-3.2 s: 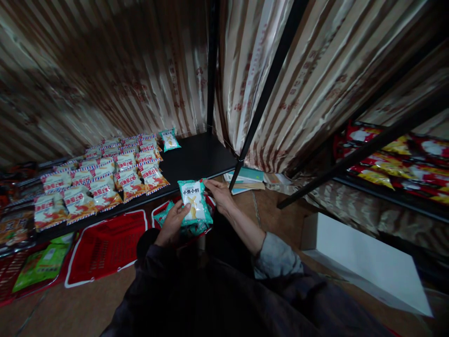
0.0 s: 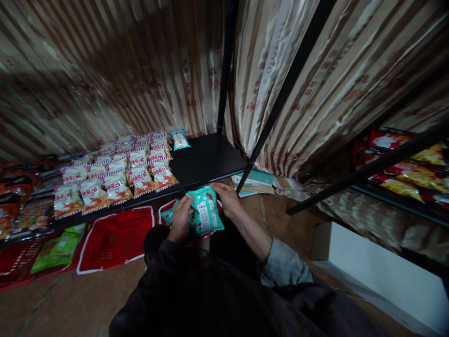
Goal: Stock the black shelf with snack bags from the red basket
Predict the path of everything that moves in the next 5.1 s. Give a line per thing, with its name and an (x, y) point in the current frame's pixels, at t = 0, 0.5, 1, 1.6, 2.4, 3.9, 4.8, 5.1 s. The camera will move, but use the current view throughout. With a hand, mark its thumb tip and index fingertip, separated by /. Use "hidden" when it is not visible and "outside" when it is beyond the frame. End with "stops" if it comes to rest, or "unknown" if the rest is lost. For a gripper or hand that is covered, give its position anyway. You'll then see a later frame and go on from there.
teal and white snack bag: (205, 210) (202, 209) (195, 202) (199, 198) (202, 201) (198, 199) (200, 194) (200, 191)
left hand: (194, 197)/(196, 198) (188, 191)/(189, 202) (182, 184)/(183, 196) (197, 198)/(199, 197) (201, 209)/(196, 198) (200, 211)/(202, 201) unknown
right hand: (210, 185)/(211, 190) (210, 187)/(207, 191) (206, 212)/(202, 200) (206, 209)/(204, 198) (198, 186)/(197, 185) (203, 208)/(200, 199) (207, 203)/(205, 193) (206, 199)/(204, 192)

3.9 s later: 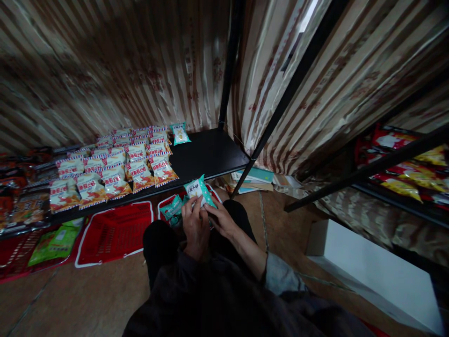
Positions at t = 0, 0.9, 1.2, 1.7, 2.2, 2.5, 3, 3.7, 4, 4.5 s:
teal and white snack bag: (199, 195) (201, 190) (202, 186) (199, 188) (200, 181) (198, 165) (189, 146) (184, 136) stops
right hand: (205, 205)/(201, 195) (209, 200)/(206, 190) (208, 195)/(206, 188) (206, 197)/(203, 189) (208, 169)/(204, 169) (203, 155)/(202, 156) (193, 134)/(193, 136) (187, 125)/(187, 128) (186, 126)/(186, 128) (186, 132)/(186, 130)

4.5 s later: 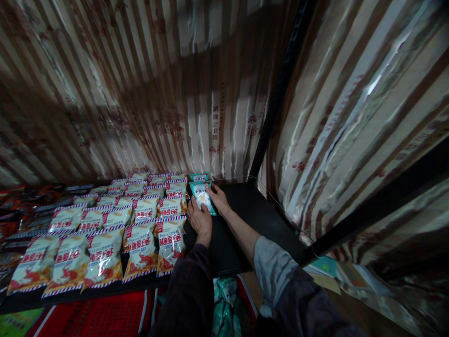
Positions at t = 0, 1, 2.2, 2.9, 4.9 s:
left hand: (201, 205)/(193, 197) (201, 204)/(194, 196) (199, 205)/(193, 195) (204, 279)/(207, 260) unknown
right hand: (207, 188)/(207, 184) (205, 189)/(205, 187) (205, 190)/(209, 186) (207, 265)/(198, 255) (214, 319)/(213, 319)

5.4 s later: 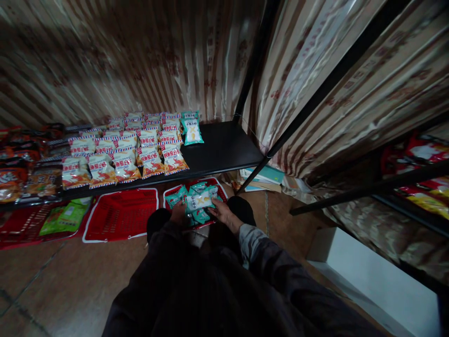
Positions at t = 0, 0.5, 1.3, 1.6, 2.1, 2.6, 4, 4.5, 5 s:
teal and white snack bag: (201, 199) (202, 202) (202, 203) (201, 203) (206, 204) (208, 197) (200, 180) (204, 182) (204, 181)
right hand: (211, 199)/(213, 200) (212, 202)/(216, 204) (213, 213)/(218, 214) (218, 207)/(219, 202) (212, 185)/(211, 188) (214, 178)/(214, 182) (213, 194)/(214, 196) (212, 194)/(213, 191) (216, 192)/(216, 191)

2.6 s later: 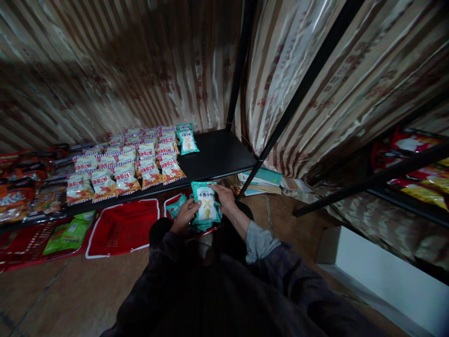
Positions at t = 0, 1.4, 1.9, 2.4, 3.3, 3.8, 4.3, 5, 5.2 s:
teal and white snack bag: (206, 203) (195, 187) (199, 188) (199, 188) (206, 183) (207, 184) (201, 190) (200, 194) (200, 194)
left hand: (202, 201)/(203, 200) (193, 183)/(194, 184) unknown
right hand: (210, 184)/(211, 188) (208, 199)/(210, 201) (207, 199)/(209, 197) (211, 197)/(212, 196) (213, 198)/(213, 198) (218, 202)/(213, 190) (212, 208)/(202, 198) (219, 194)/(213, 190) (216, 198)/(209, 194)

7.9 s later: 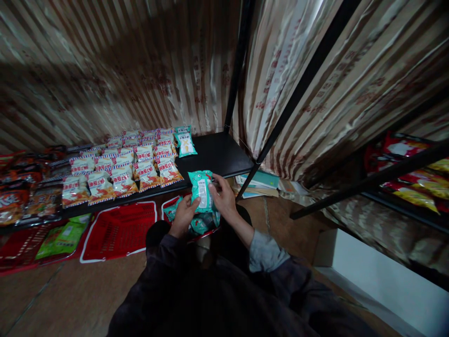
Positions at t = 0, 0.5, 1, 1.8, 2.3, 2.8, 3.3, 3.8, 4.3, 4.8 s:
teal and white snack bag: (202, 192) (198, 187) (197, 182) (207, 179) (204, 181) (206, 182) (206, 183) (204, 188) (202, 179) (200, 172)
left hand: (203, 197)/(201, 195) (204, 199)/(196, 189) (208, 206)/(201, 187) (201, 196)/(198, 194) (200, 197)/(196, 196) (202, 198)/(198, 198) (200, 198)/(196, 194) (200, 179)/(198, 180) (199, 171)/(196, 174) (196, 165)/(195, 167)
right hand: (211, 185)/(211, 176) (203, 195)/(202, 181) (204, 192)/(200, 181) (213, 184)/(208, 182) (212, 183)/(206, 183) (212, 185)/(208, 184) (213, 187)/(207, 186) (211, 192)/(206, 188) (210, 184)/(206, 181) (206, 173)/(203, 170)

